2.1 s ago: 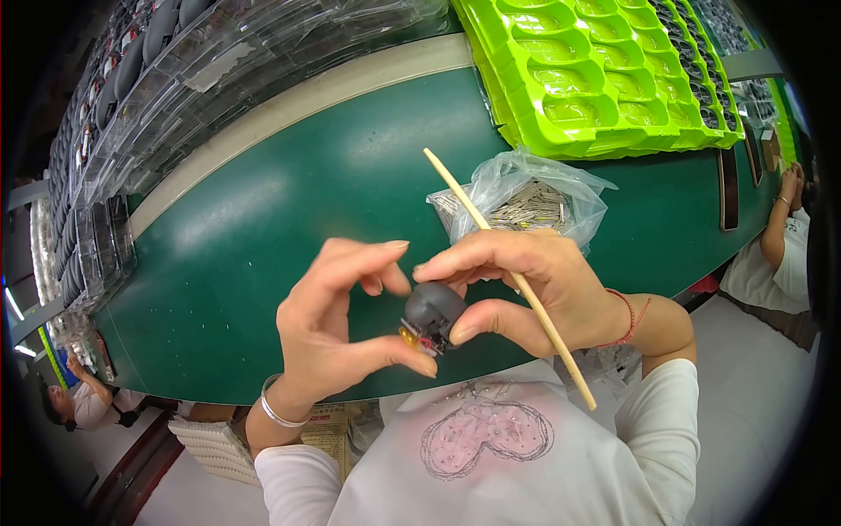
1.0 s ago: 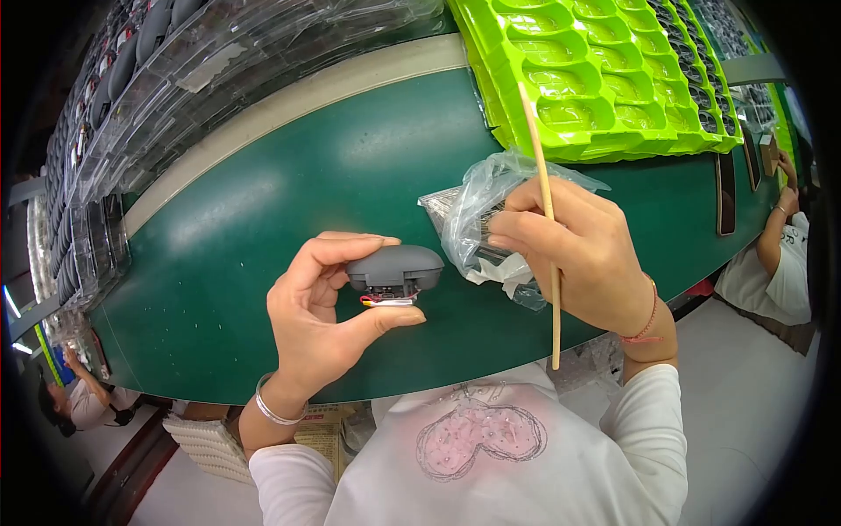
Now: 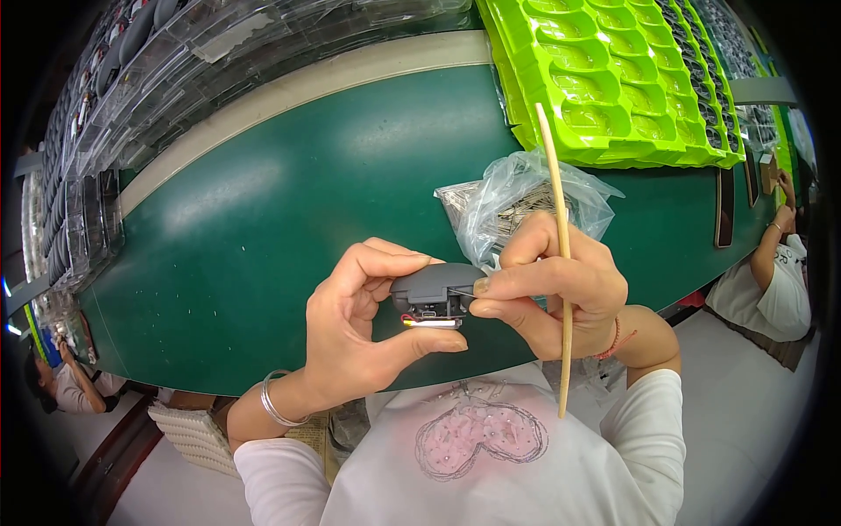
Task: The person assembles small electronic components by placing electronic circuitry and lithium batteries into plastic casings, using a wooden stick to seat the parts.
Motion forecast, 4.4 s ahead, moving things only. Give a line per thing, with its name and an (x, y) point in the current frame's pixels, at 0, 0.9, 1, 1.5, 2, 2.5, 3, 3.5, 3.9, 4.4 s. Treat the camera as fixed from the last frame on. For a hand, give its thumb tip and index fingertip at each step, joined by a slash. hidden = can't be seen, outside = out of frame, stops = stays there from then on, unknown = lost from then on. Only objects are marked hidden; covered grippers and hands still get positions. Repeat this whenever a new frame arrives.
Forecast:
wooden stick: (564, 258) (546, 261) (591, 240) (564, 219) (558, 217) (569, 225) (568, 269) (586, 235) (584, 245) (568, 249)
gray earbud case assembly with battery: (438, 295) (426, 284) (417, 285) (415, 298) (418, 296) (414, 294) (425, 294) (430, 296) (447, 343) (428, 326)
left hand: (455, 347)/(424, 266) (447, 335)/(407, 257) (442, 340)/(401, 260) (443, 353)/(394, 274) (444, 349)/(398, 270) (448, 344)/(397, 269) (456, 331)/(405, 279) (452, 347)/(406, 276) (461, 398)/(417, 313) (455, 383)/(404, 300)
right hand: (473, 312)/(484, 294) (498, 313)/(496, 222) (571, 300)/(525, 201) (590, 193)/(542, 218) (578, 191)/(543, 217) (582, 216)/(542, 225) (540, 276)/(509, 266) (603, 231)/(556, 233) (602, 245)/(558, 247) (569, 261)/(540, 258)

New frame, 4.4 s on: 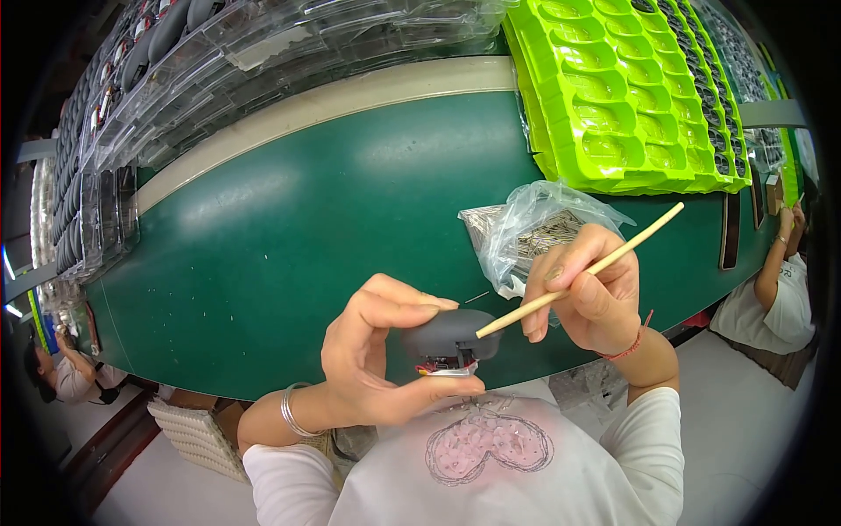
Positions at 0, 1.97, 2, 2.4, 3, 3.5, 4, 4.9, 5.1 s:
wooden stick: (583, 275) (588, 249) (589, 249) (522, 323) (538, 321) (537, 321) (539, 326) (546, 321) (546, 321)
gray earbud case assembly with battery: (449, 341) (457, 321) (456, 321) (464, 317) (472, 308) (471, 313) (470, 311) (479, 306) (480, 308)
left hand: (471, 395)/(430, 317) (472, 374)/(437, 300) (472, 375)/(437, 299) (461, 338)/(436, 309) (454, 341)/(444, 290) (454, 352)/(427, 297) (449, 349)/(426, 302) (451, 343)/(428, 289) (447, 339)/(428, 283)
right hand: (584, 286)/(558, 282) (596, 255)/(563, 248) (599, 251)/(563, 242) (459, 359)/(461, 313) (470, 359)/(494, 319) (472, 357)/(498, 321) (472, 362)/(498, 326) (474, 358)/(510, 324) (477, 358)/(513, 324)

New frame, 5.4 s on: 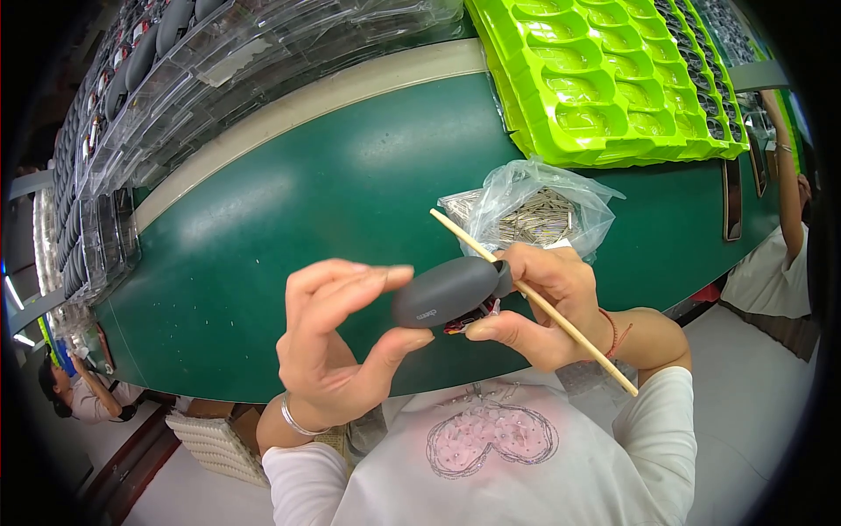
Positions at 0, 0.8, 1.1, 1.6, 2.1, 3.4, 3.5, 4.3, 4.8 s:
wooden stick: (536, 299) (532, 305) (505, 309) (501, 313) (528, 277) (527, 285) (517, 286) (565, 272) (473, 327)
gray earbud case assembly with battery: (451, 293) (461, 306) (444, 324) (424, 317) (101, 110) stops
gray earbud case assembly with battery: hidden hidden hidden hidden hidden (255, 199) (269, 204) (377, 255) (382, 234)
left hand: (424, 329)/(380, 278) (412, 317)/(360, 249) (393, 309)/(379, 263) (409, 336)/(408, 289) (100, 116)/(87, 121) (255, 249)/(265, 173) (293, 242)/(268, 191) (399, 294)/(373, 219) (396, 266)/(379, 206)
right hand: (464, 341)/(501, 307) (467, 347)/(487, 308) (471, 318)/(475, 301) (458, 348)/(457, 309) (482, 277)/(477, 258) (484, 276)/(487, 262) (490, 289)/(490, 278) (547, 271)/(545, 260) (477, 333)/(479, 325)

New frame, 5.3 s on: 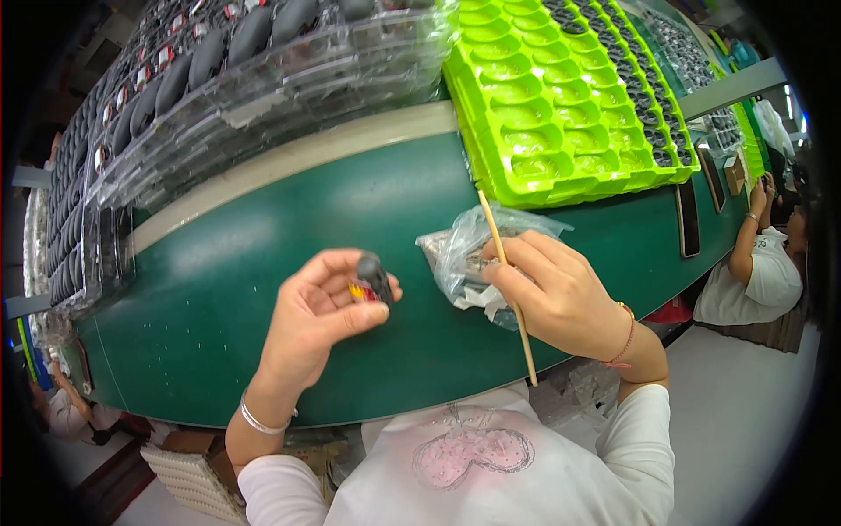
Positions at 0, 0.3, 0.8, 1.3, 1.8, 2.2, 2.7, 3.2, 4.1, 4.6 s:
wooden stick: (511, 285) (605, 113) outside (541, 214) (502, 265) (503, 270) (498, 280) (498, 286) (494, 295) (489, 290)
gray earbud case assembly with battery: (372, 281) (395, 290) (396, 286) (352, 272) (379, 289) (396, 299) (404, 310) (404, 315) (408, 326) (418, 323)
gray oval case lid: hidden hidden hidden (449, 226) (436, 279) (440, 297) (438, 304) (443, 308) (442, 310) (431, 303)
left hand: (384, 313)/(373, 265) (408, 323)/(397, 279) (404, 312)/(394, 277) (354, 306)/(350, 254) (363, 303)/(386, 272) (378, 320)/(395, 279) (390, 344)/(403, 292) (386, 341)/(401, 295) (401, 362)/(397, 306) (416, 363)/(397, 315)
right hand: (506, 289)/(501, 270) (539, 65)/(534, 66) outside (480, 250)/(475, 215) (441, 307)/(429, 253) (447, 307)/(429, 255) (440, 313)/(426, 264) (440, 316)/(423, 267) (437, 325)/(431, 281) (437, 329)/(424, 277)

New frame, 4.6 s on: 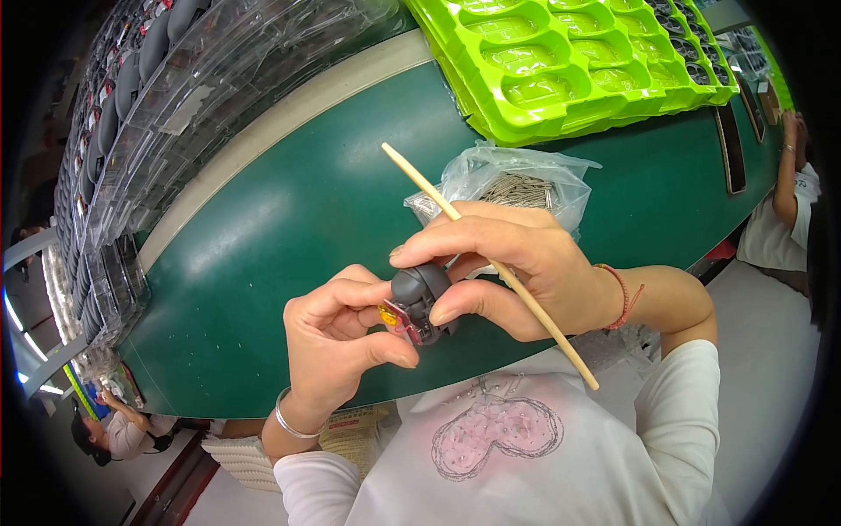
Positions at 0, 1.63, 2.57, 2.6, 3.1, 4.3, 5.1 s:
wooden stick: (495, 260) (492, 280) (545, 235) (544, 239) (498, 286) (517, 252) (521, 259)
gray earbud case assembly with battery: (411, 310) (405, 304) (394, 267) (393, 267) (399, 264) (420, 294) (417, 297)
gray oval case lid: (424, 283) (401, 288) (393, 251) (391, 251) (395, 250) (417, 279) (414, 282)
thin metal hinge pin: hidden hidden hidden hidden (439, 308) (443, 289) (437, 288)
left hand: (416, 355)/(387, 300) (435, 338)/(385, 271) (421, 306)/(372, 246) (421, 305)/(372, 246) (428, 296)/(374, 245) (449, 328)/(400, 272) (449, 341)/(396, 276)
right hand: (435, 316)/(407, 256) (441, 312)/(413, 283) (504, 234)/(506, 222) (501, 240)/(503, 227) (463, 309)/(471, 292) (453, 304)/(465, 283) (447, 308)/(448, 268)

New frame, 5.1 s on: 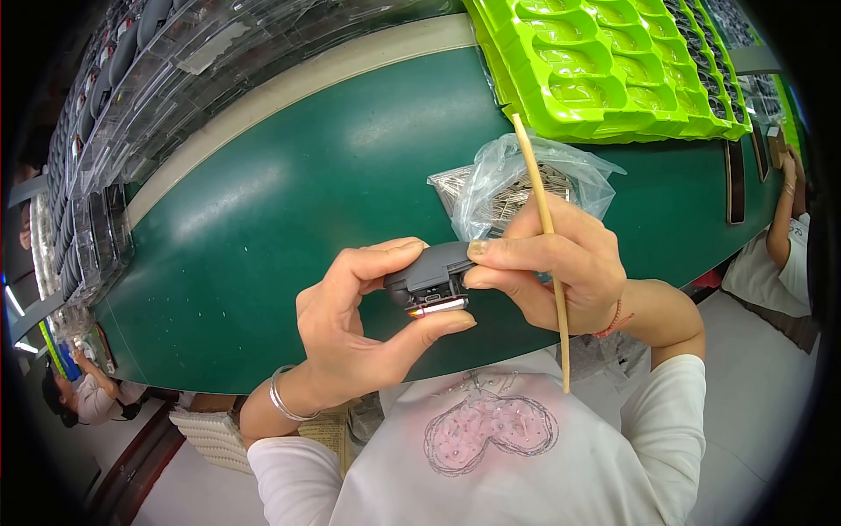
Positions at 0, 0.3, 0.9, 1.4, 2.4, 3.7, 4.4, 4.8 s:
wooden stick: (551, 249) (599, 234) (556, 197) (550, 199) (581, 217) (569, 215) (516, 297) (530, 291)
gray earbud case assembly with battery: (432, 277) (420, 274) (413, 288) (415, 283) (429, 281) (433, 302) (430, 278) (430, 272)
gray oval case lid: (431, 262) (418, 256) (410, 267) (411, 262) (427, 264) (432, 285) (430, 271) (430, 263)
left hand: (458, 327)/(414, 253) (448, 324)/(396, 247) (445, 342)/(386, 257) (448, 336)/(392, 253) (458, 326)/(405, 256) (458, 362)/(411, 272) (439, 314)/(411, 267) (412, 295)/(370, 241)
right hand: (467, 291)/(478, 249) (535, 245)/(505, 183) (559, 202)/(527, 205) (556, 205)/(527, 207) (545, 240)/(537, 226) (537, 251)/(520, 235) (442, 318)/(432, 277) (449, 303)/(443, 266)

